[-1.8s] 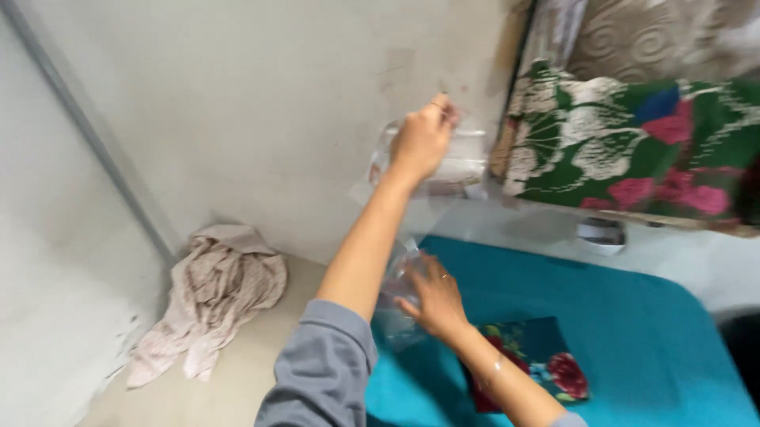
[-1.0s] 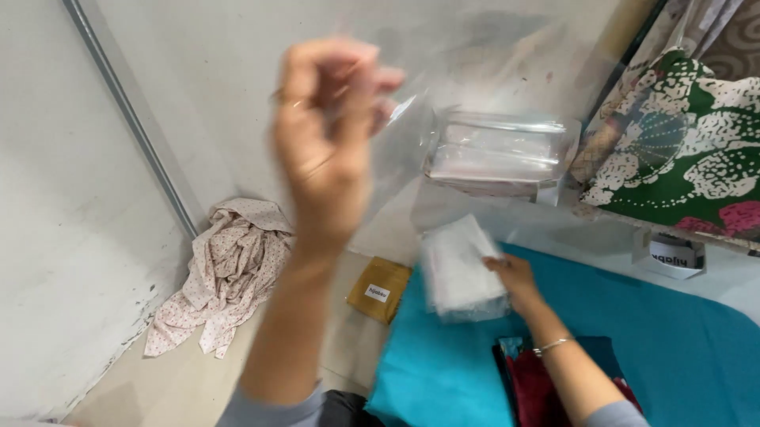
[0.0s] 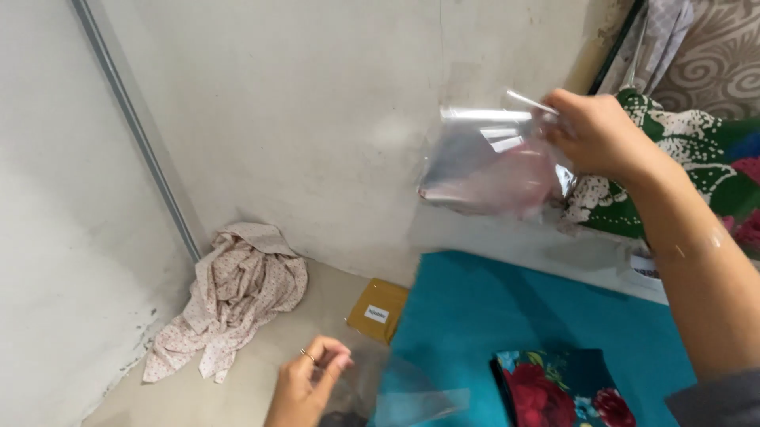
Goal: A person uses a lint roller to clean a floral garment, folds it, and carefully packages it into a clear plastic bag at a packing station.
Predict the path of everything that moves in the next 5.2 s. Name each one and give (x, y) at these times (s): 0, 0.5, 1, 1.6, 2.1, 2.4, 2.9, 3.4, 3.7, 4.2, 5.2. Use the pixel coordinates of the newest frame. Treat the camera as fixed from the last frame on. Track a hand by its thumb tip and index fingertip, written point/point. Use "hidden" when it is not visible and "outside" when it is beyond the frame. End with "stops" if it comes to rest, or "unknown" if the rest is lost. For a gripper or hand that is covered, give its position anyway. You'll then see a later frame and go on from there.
clear plastic bag: (404, 391) (397, 387) (401, 383) (524, 304) (495, 318) (531, 312) (525, 365) (511, 369) (501, 367) (501, 371) (508, 368)
bundle of clear plastic bags: (493, 160) (470, 163) (482, 161) stops
folded dark floral garment: (560, 389) (560, 389) (560, 389) (560, 389) (573, 410) (699, 352) outside outside outside outside outside
left hand: (345, 359)/(347, 360) (333, 375)/(335, 376) (368, 333)/(368, 341) (574, 332)/(561, 332) (515, 352)/(515, 344) (540, 299)/(538, 297) outside outside/(550, 415) outside/(537, 423) outside/(538, 413) outside/(552, 424)
right hand: (546, 133)/(548, 121) (518, 149)/(495, 124) (503, 173)/(501, 128) (571, 376)/(558, 344) (585, 399)/(580, 371) (736, 407)/(737, 372) outside outside outside outside outside

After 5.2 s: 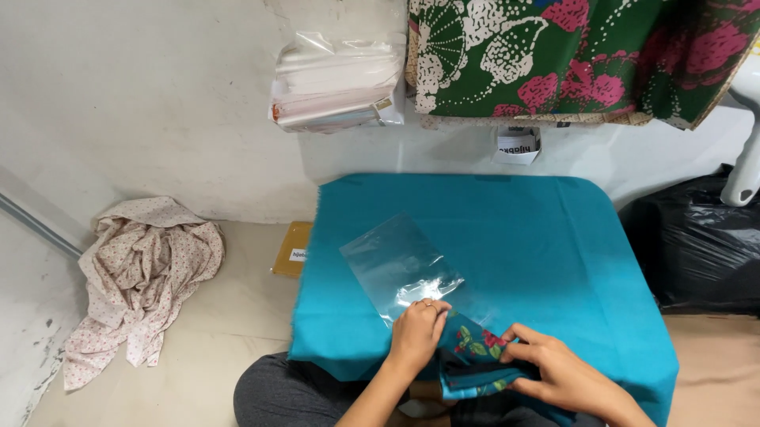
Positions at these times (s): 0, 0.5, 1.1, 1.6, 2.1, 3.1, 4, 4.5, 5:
clear plastic bag: (407, 273) (432, 275) (439, 276) (444, 263) (445, 265) (466, 280) (464, 246) (504, 259) (472, 271)
folded dark floral garment: (487, 362) (507, 351) (489, 344) (479, 310) (478, 307) (495, 307) (506, 298) (518, 288) (486, 285)
left hand: (444, 314)/(449, 309) (458, 316)/(466, 298) (485, 319)/(488, 309) (481, 333)/(485, 299) (462, 330)/(477, 310) (463, 286)/(434, 284) (490, 303)/(486, 282) (518, 326)/(517, 304) (508, 321)/(479, 277)
right hand: (512, 382)/(504, 369) (510, 355)/(504, 332) (491, 348)/(482, 330) (486, 340)/(489, 305) (499, 377)/(464, 321) (529, 326)/(541, 320) (549, 325)/(545, 302) (548, 320)/(544, 297) (511, 320)/(518, 315)

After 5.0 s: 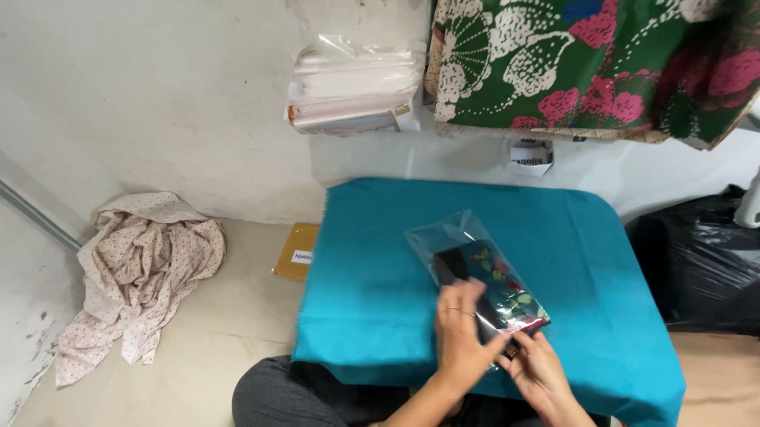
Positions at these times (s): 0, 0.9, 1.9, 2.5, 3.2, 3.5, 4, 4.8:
clear plastic bag: (475, 279) (472, 276) (463, 294) (461, 292) (462, 295) (462, 296) (461, 295) (416, 286)
folded dark floral garment: (489, 293) (466, 267) (459, 274) (455, 275) (455, 275) (454, 275) (452, 270) (391, 308)
left hand: (511, 331)/(483, 285) (486, 330)/(499, 326) (476, 351)/(475, 331) (465, 361)/(465, 339) (464, 361)/(453, 329) (460, 364)/(462, 338) (465, 354)/(469, 351) (467, 218)/(458, 220)
right hand: (511, 329)/(518, 324) (494, 298)/(515, 296) (501, 337)/(491, 320) (460, 326)/(454, 300) (467, 329)/(452, 310) (461, 324)/(441, 304) (517, 354)/(510, 340) (491, 297)/(482, 290)

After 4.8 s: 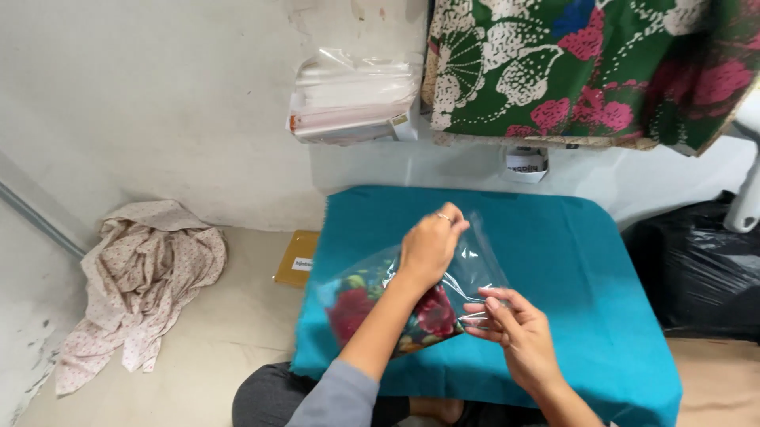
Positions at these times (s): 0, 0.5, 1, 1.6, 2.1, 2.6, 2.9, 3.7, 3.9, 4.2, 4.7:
clear plastic bag: (416, 291) (447, 307) (442, 303) (444, 302) (440, 305) stops
folded dark floral garment: (392, 311) (423, 310) (413, 307) (417, 303) (421, 305) (421, 305) (421, 305) (421, 305) (413, 304) (413, 302) (422, 304)
white hijabku label card: hidden hidden hidden hidden hidden hidden (521, 168) (534, 214) (527, 242) (543, 266) (494, 312)
left hand: (465, 223)/(457, 225) (445, 315)/(427, 283) (418, 301)/(401, 271) (422, 302)/(401, 270) (417, 302)/(402, 269) (416, 300)/(401, 269) (416, 300)/(400, 269) (452, 301)/(440, 264) (523, 349)/(508, 310) (495, 335)/(503, 317) (522, 330)/(516, 333)
right hand: (489, 300)/(480, 294) (514, 327)/(536, 293) (421, 319)/(421, 276) (424, 303)/(424, 274) (523, 172)/(517, 146) (516, 177)/(518, 165) (522, 162)/(521, 158) (538, 218)/(532, 189) (531, 241)/(530, 240) (544, 278)/(541, 245) (504, 314)/(491, 304)

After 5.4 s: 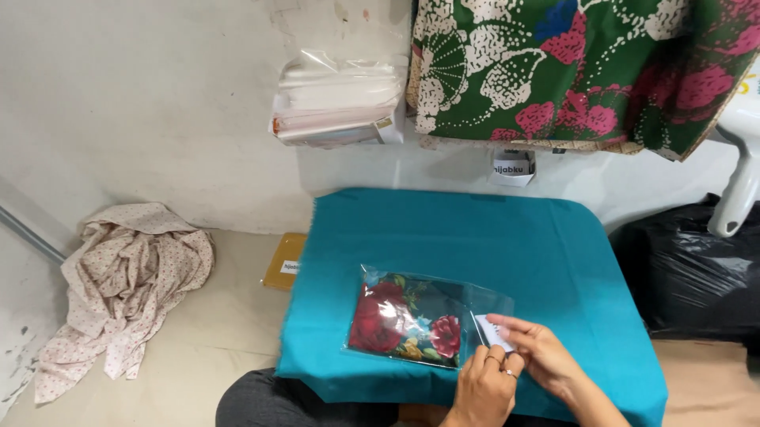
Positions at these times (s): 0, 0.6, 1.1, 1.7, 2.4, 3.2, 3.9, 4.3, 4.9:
clear plastic bag: (430, 320) (426, 320) (428, 328) (429, 330) (433, 331) (434, 333) (434, 332) (435, 331) (447, 330)
white hijabku label card: (495, 332) (474, 332) (460, 338) (452, 338) (429, 330) (412, 330) (403, 309) (393, 304) (395, 309)
left hand: (507, 364)/(510, 367) (517, 371)/(519, 383) (521, 382)/(517, 395) (517, 380)/(517, 389) (526, 378)/(524, 394) (529, 382)/(524, 397) (528, 386)/(526, 402) (533, 402)/(525, 400) (372, 315)/(367, 302)
right hand: (499, 331)/(486, 320) (483, 330)/(470, 314) (475, 347)/(454, 325) (464, 349)/(449, 328) (468, 346)/(440, 330) (452, 337)/(422, 320) (431, 335)/(413, 324) (422, 327)/(394, 322) (424, 326)/(407, 322)

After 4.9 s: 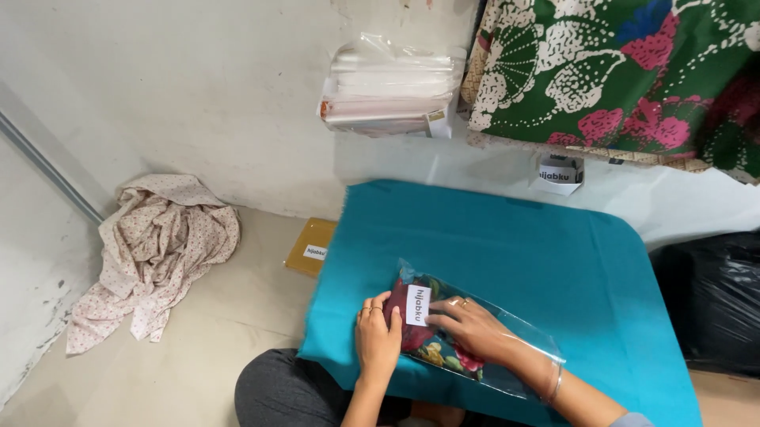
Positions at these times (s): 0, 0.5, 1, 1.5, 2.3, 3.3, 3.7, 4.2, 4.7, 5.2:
clear plastic bag: (469, 332) (469, 335) (471, 335) (467, 335) (487, 287) (470, 263) (478, 239) (457, 320) (449, 324) (449, 324)
folded dark floral garment: (437, 329) (438, 330) (440, 330) (443, 332) (461, 303) (466, 278) (479, 241) (452, 293) stops
white hijabku label card: (418, 305) (411, 311) (412, 304) (405, 306) (418, 312) (449, 313) hidden hidden hidden hidden
left hand: (394, 308)/(390, 294) (395, 311)/(391, 294) (397, 313)/(394, 295) (401, 319)/(398, 303) (477, 276)/(465, 262) (433, 223)/(440, 220) (433, 238)/(435, 232) (419, 357)/(427, 355) (420, 362)/(429, 357) (412, 361)/(430, 355)
right hand: (446, 325)/(429, 319) (429, 317)/(417, 309) (427, 325)/(417, 311) (453, 330)/(438, 310) (535, 346)/(558, 289) (529, 241)/(517, 238) (532, 252)/(523, 250) (489, 295)/(472, 277) (416, 295)/(416, 259) (419, 287)/(422, 253)

